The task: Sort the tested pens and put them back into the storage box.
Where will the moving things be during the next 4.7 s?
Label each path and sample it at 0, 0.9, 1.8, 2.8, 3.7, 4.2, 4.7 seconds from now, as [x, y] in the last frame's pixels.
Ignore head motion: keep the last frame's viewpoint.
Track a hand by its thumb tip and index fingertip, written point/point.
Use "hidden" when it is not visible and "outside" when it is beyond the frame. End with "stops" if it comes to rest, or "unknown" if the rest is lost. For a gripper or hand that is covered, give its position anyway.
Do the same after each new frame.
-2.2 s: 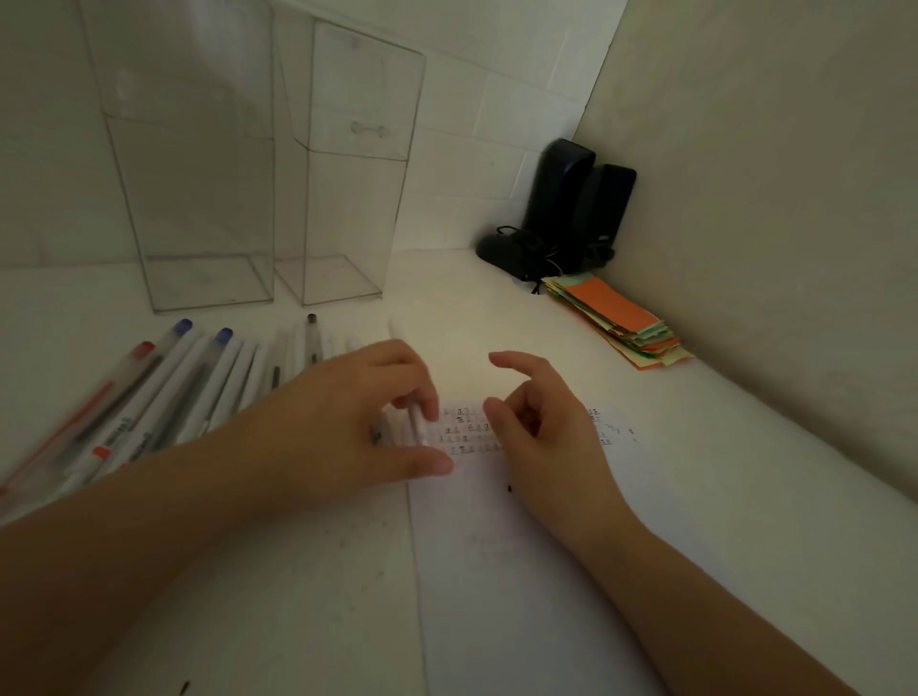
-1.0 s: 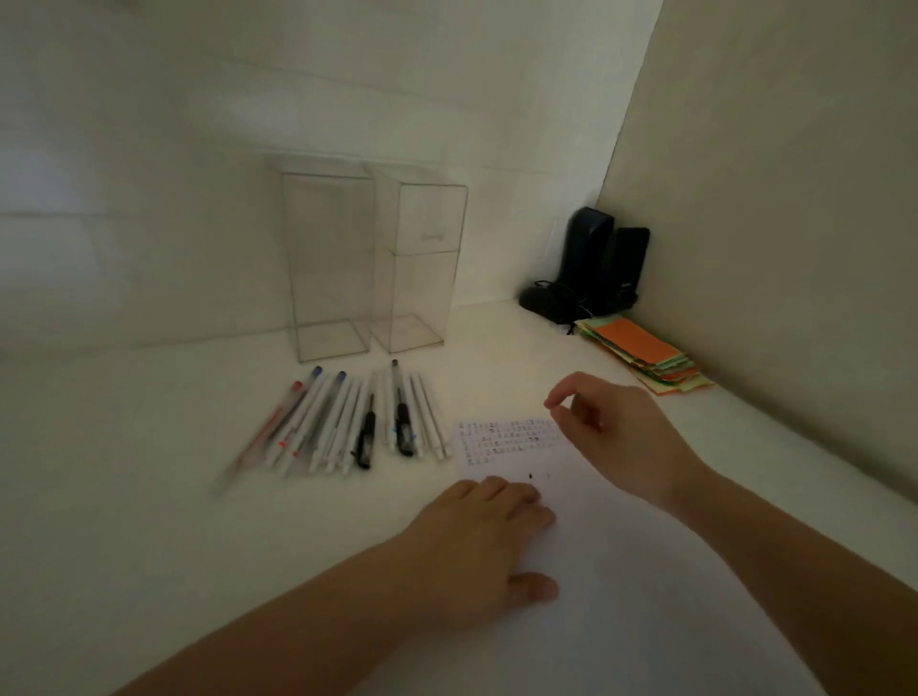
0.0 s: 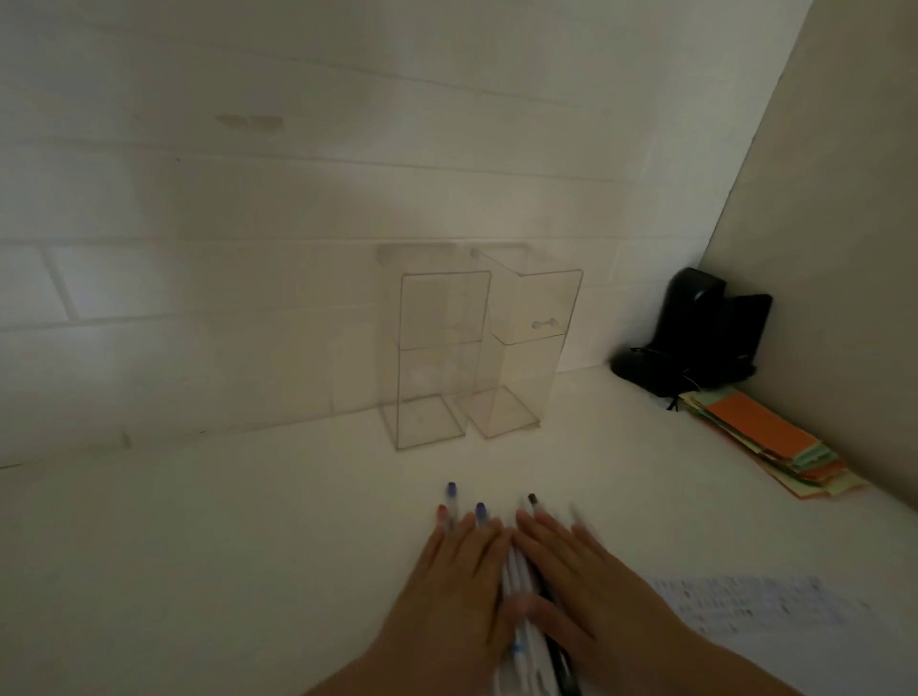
clear plastic lidded box: [432, 349] [447, 350] [505, 383] stops
clear plastic lidded box: [521, 344] [530, 344] [601, 391] [603, 387] [592, 394] stops
red-capped pen: [435, 552] [455, 580] [455, 580] [455, 580] [455, 580] [468, 638] outside
blue-capped pen: [450, 524] [458, 566] stops
blue-capped pen: [483, 552] [505, 590] stops
black-grip gel pen: [549, 603] [586, 593] stops
white pen: [493, 572] [493, 572] [493, 572] [493, 572] [493, 572] [493, 572] [499, 632]
left hand: [522, 573]/[499, 560] [443, 382]/[402, 331] [495, 386]/[482, 255] [452, 171]/[493, 250] [429, 252]/[455, 268] [476, 616]/[505, 605] [459, 648]/[499, 632]
right hand: [512, 591]/[503, 521] [528, 362]/[543, 341] [630, 414]/[639, 288] [666, 211]/[626, 264] [667, 247]/[633, 272] [551, 637]/[521, 613] outside

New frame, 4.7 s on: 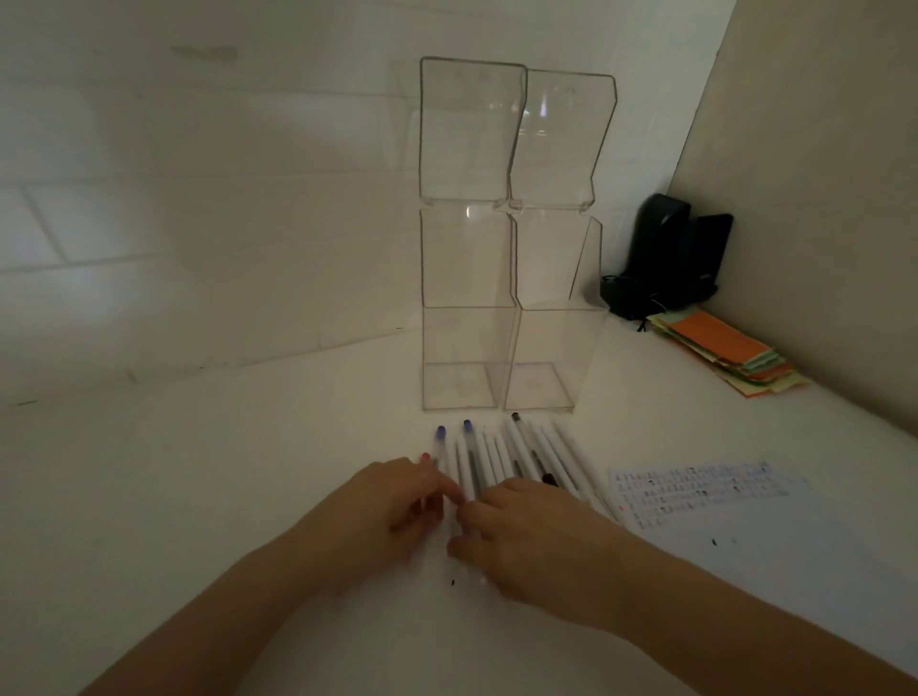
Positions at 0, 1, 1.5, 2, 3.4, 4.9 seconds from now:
blue-capped pen: [476, 474] [476, 474] [476, 474] [476, 474] [432, 460] [413, 477]
white pen: [465, 495] [541, 227] [472, 354] stops
white pen: [449, 495] [454, 512] [442, 295] hidden [462, 360] [462, 360]
white pen: [493, 462] [493, 462] [493, 462] [493, 462] [480, 525] [462, 287]
white pen: [505, 462] [505, 462] [505, 462] [516, 500] [552, 449] [497, 354]
left hand: [434, 511]/[467, 499] [466, 534]/[479, 542] [452, 295]/[463, 276] [454, 299]/[462, 297] [470, 520]/[482, 526] [453, 270]/[475, 250]
right hand: [501, 587]/[465, 564] [572, 209]/[556, 180] [516, 400]/[489, 390] [539, 526]/[493, 508] [556, 437]/[539, 423] [546, 303]/[530, 286]

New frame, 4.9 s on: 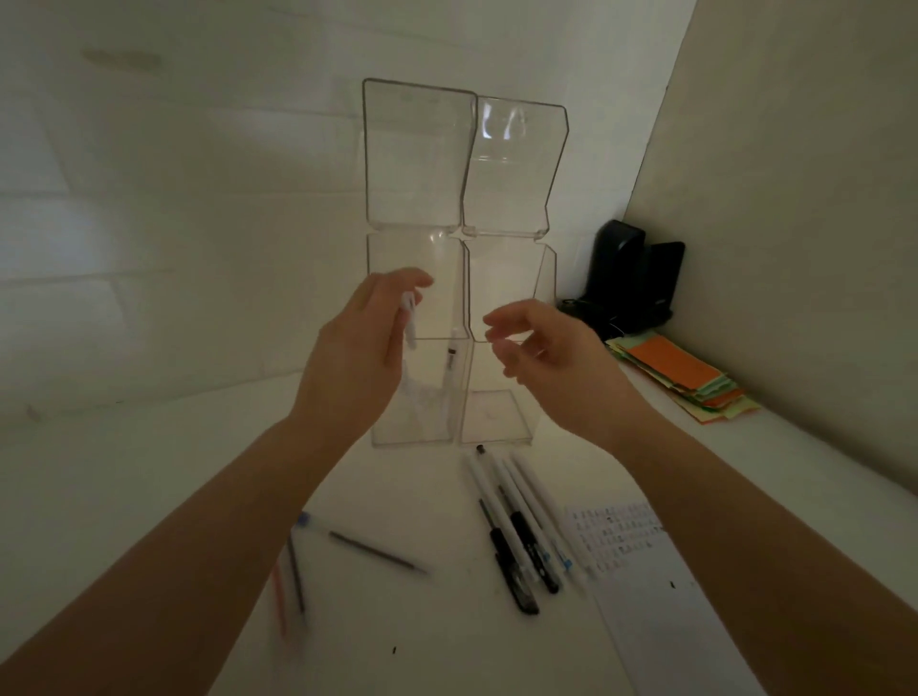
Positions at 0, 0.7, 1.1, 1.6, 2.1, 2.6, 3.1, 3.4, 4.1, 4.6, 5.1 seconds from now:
red-capped pen: [280, 596] [280, 596] [280, 596] [280, 596] [280, 596] [280, 596] [280, 596] [280, 596] [354, 598] [411, 537] [511, 247]
blue-capped pen: [296, 574] [296, 574] [296, 574] [296, 574] [296, 574] [296, 574] [296, 574] [296, 574] [359, 577] [418, 535] [522, 245]
blue-capped pen: [366, 547] [366, 547] [366, 547] [366, 547] [366, 547] [366, 547] [366, 547] [366, 547] [364, 576] [423, 536] [528, 247]
black-grip gel pen: [501, 547] [505, 570] [411, 548] [411, 548] [411, 548] [411, 548] [411, 548] [411, 548] [408, 560] [489, 535] [589, 246]
black-grip gel pen: [519, 522] [519, 522] [519, 522] [498, 544] [456, 539] [456, 539] [456, 539] [456, 539] [429, 546] [502, 524] [577, 282]
white pen: [554, 517] [542, 519] [533, 534] [538, 527] [537, 508] [574, 358] [450, 300] [424, 384] stops
white pen: [410, 319] [410, 380] stops
white pen: [502, 522] [502, 522] [489, 537] [516, 542] [507, 537] [393, 255] [412, 334] [417, 378] stops
left hand: [398, 302]/[422, 281] [518, 574]/[517, 574] [465, 562]/[492, 571] [515, 554]/[529, 564] [533, 570]/[534, 581] [389, 250]/[404, 230] [412, 331]/[423, 324] [365, 391]/[404, 357] [360, 545]/[358, 562] [412, 530]/[435, 514] [527, 258]/[534, 267]
right hand: [498, 338]/[481, 319] [550, 584]/[521, 540] [570, 569]/[529, 554] [576, 579]/[544, 571] [577, 576]/[566, 571] [569, 351]/[561, 342] [427, 294]/[425, 295] [458, 316]/[446, 286] [436, 580]/[409, 581] [465, 523]/[442, 525] [549, 248]/[552, 251]

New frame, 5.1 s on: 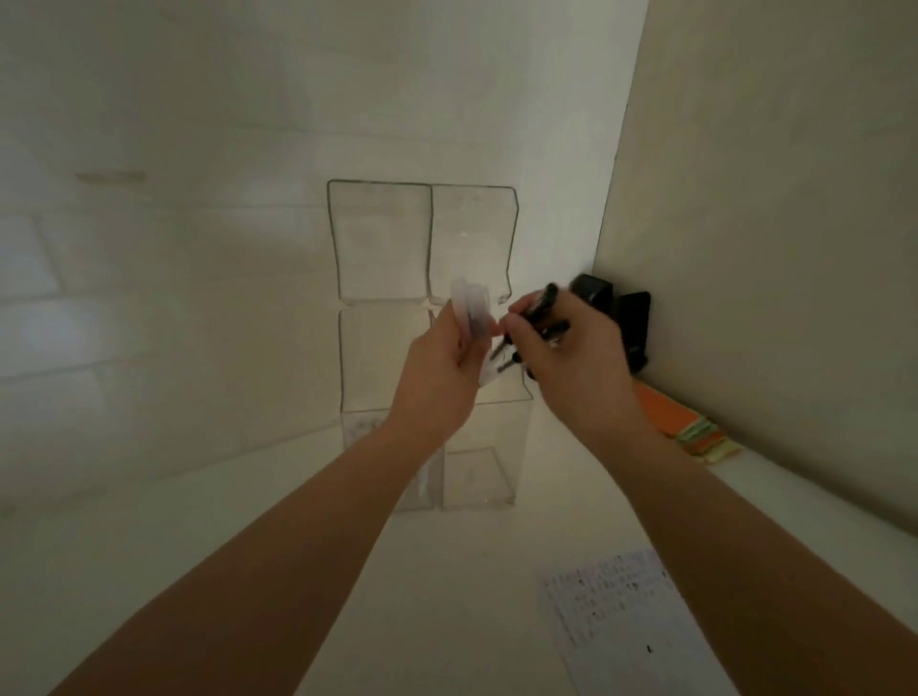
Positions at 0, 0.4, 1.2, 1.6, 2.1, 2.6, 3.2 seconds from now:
clear plastic lidded box: [384, 405] [384, 405] [384, 405] [389, 402] [393, 405] [390, 407] [306, 392]
clear plastic lidded box: [485, 408] [485, 408] [485, 408] [476, 396] [484, 401] [483, 400] [389, 372]
red-capped pen: [466, 319] [475, 385] [468, 446] stops
blue-capped pen: [473, 319] [471, 404] [435, 439] [435, 439] hidden hidden hidden
blue-capped pen: [480, 319] [479, 405] [479, 433] [479, 433] hidden hidden hidden
black-grip gel pen: [522, 324] [494, 400] [468, 414] stops
black-grip gel pen: [532, 346] [505, 402] [495, 425] stops
left hand: [486, 325]/[492, 334] [486, 363]/[486, 337] [380, 269]/[376, 237] [314, 209]/[317, 189] [349, 365]/[334, 323] [364, 398]/[339, 348] [277, 382]/[250, 335]
right hand: [504, 316]/[507, 318] [475, 352]/[485, 345] [516, 304]/[522, 273] [536, 214]/[514, 218] [543, 370]/[538, 337] [522, 368]/[514, 348] [421, 343]/[408, 337]

